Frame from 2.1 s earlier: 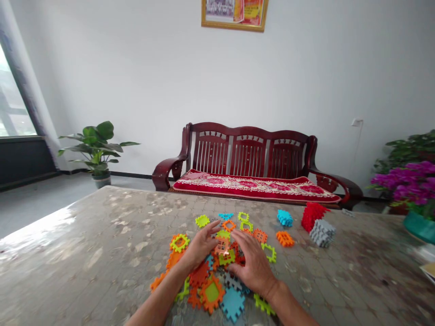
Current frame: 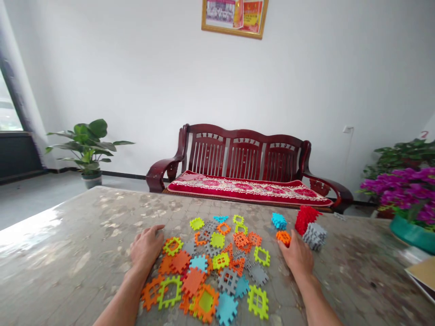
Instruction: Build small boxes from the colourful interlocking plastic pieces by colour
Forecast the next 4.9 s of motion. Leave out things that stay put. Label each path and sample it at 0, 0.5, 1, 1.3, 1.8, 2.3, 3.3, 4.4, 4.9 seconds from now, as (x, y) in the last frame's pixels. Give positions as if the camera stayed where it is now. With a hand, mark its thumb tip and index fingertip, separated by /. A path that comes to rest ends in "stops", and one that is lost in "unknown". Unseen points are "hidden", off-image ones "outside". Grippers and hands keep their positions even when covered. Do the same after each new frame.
orange frame tile: (224, 228) (224, 228) (224, 228) (224, 228) (224, 228) (224, 229) (242, 234) (250, 236) (250, 237)
right hand: (283, 239)/(292, 231) (282, 240)/(291, 231) (282, 239)/(291, 231) (282, 240)/(290, 231) (265, 239)/(263, 230) (225, 235)/(225, 227) (244, 231)/(249, 215) (251, 240)/(255, 224) (250, 241)/(253, 226)

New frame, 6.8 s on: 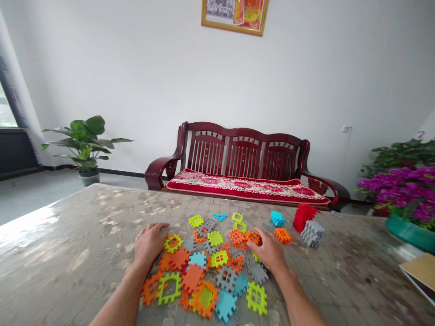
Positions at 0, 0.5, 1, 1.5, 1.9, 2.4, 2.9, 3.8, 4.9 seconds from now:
orange frame tile: (252, 237) (254, 235) (281, 228) (282, 232) (282, 233) (281, 234) (281, 234) (281, 234) hidden
orange open square tile: (200, 235) (200, 235) (200, 235) (200, 235) (200, 235) (200, 235) (200, 235) (200, 234) (287, 228)
right hand: (251, 242)/(254, 229) (254, 239)/(256, 228) (278, 229)/(285, 223) (279, 232)/(291, 227) (281, 235)/(292, 227) (277, 230)/(282, 223) (207, 238)/(208, 220) (202, 239)/(199, 226) (284, 227)/(295, 219)

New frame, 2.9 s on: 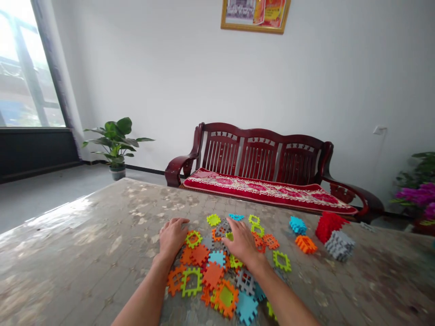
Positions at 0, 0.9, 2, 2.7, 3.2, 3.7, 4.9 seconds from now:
orange open square tile: (217, 235) (218, 232) (309, 235) (306, 241) stops
solid orange tile: (188, 256) (188, 256) (188, 256) (188, 256) (188, 256) (188, 256) (197, 250)
left hand: (185, 227)/(188, 222) (185, 228)/(188, 222) (185, 227)/(188, 222) (186, 226)/(188, 222) (186, 227)/(188, 223) (180, 222)/(185, 216) (173, 224)/(178, 218)
right hand: (226, 237)/(226, 220) (220, 237)/(217, 225) (307, 235)/(319, 226) (301, 241)/(319, 233) (303, 241)/(320, 234) (235, 252)/(229, 239) (197, 261)/(193, 225)

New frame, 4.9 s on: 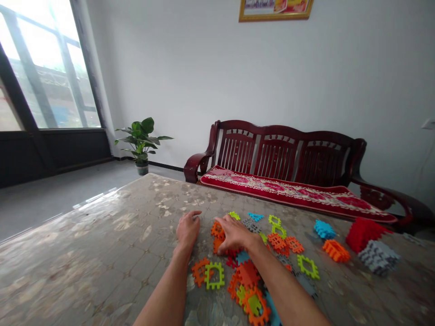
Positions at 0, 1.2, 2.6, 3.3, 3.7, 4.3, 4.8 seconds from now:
orange cut-out tile: (218, 230) (219, 241) (294, 242) (304, 233) (338, 244) (337, 244) (342, 247)
solid orange tile: (219, 245) hidden (292, 245) (281, 247) stops
left hand: (196, 218)/(199, 213) (197, 219)/(201, 213) (225, 223)/(223, 213) (225, 225)/(223, 215) (216, 226)/(217, 220) stops
right hand: (219, 256)/(214, 221) (223, 259)/(220, 243) (297, 247)/(293, 234) (306, 241)/(307, 229) (341, 248)/(353, 240) (333, 248)/(354, 243) (315, 242)/(313, 232)

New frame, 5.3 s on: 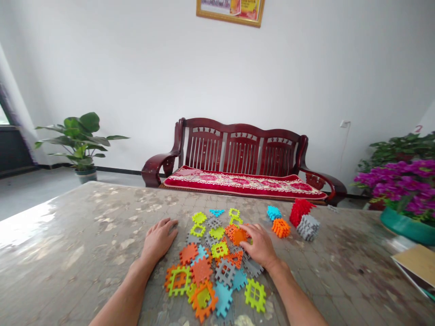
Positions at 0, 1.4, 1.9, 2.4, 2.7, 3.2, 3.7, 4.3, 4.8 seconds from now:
solid orange tile: (239, 236) (247, 231) (281, 222) stops
orange arch frame tile: (204, 300) (204, 300) (204, 300) (204, 300) (204, 300) (204, 300) (207, 283) (241, 229) (248, 230)
right hand: (245, 242)/(239, 227) (252, 238)/(252, 226) (283, 225)/(293, 217) (280, 228)/(295, 217) (278, 224)/(295, 215) (210, 304)/(208, 275) (209, 298)/(202, 283) (244, 227)/(240, 227) (256, 234)/(253, 220)

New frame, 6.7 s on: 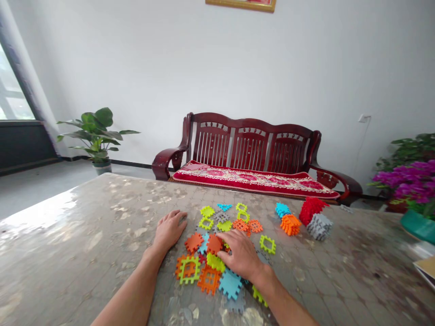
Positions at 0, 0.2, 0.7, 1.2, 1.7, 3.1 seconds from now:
solid coral tile: (214, 244) (231, 230) (237, 228) stops
grey window tile: (237, 261) (237, 261) (237, 261) (257, 264) (259, 269) (259, 269)
right hand: (220, 253)/(215, 235) (238, 236)/(232, 222) (251, 228)/(246, 224) (259, 248)/(251, 251) (244, 255)/(244, 246) (254, 244)/(247, 230)

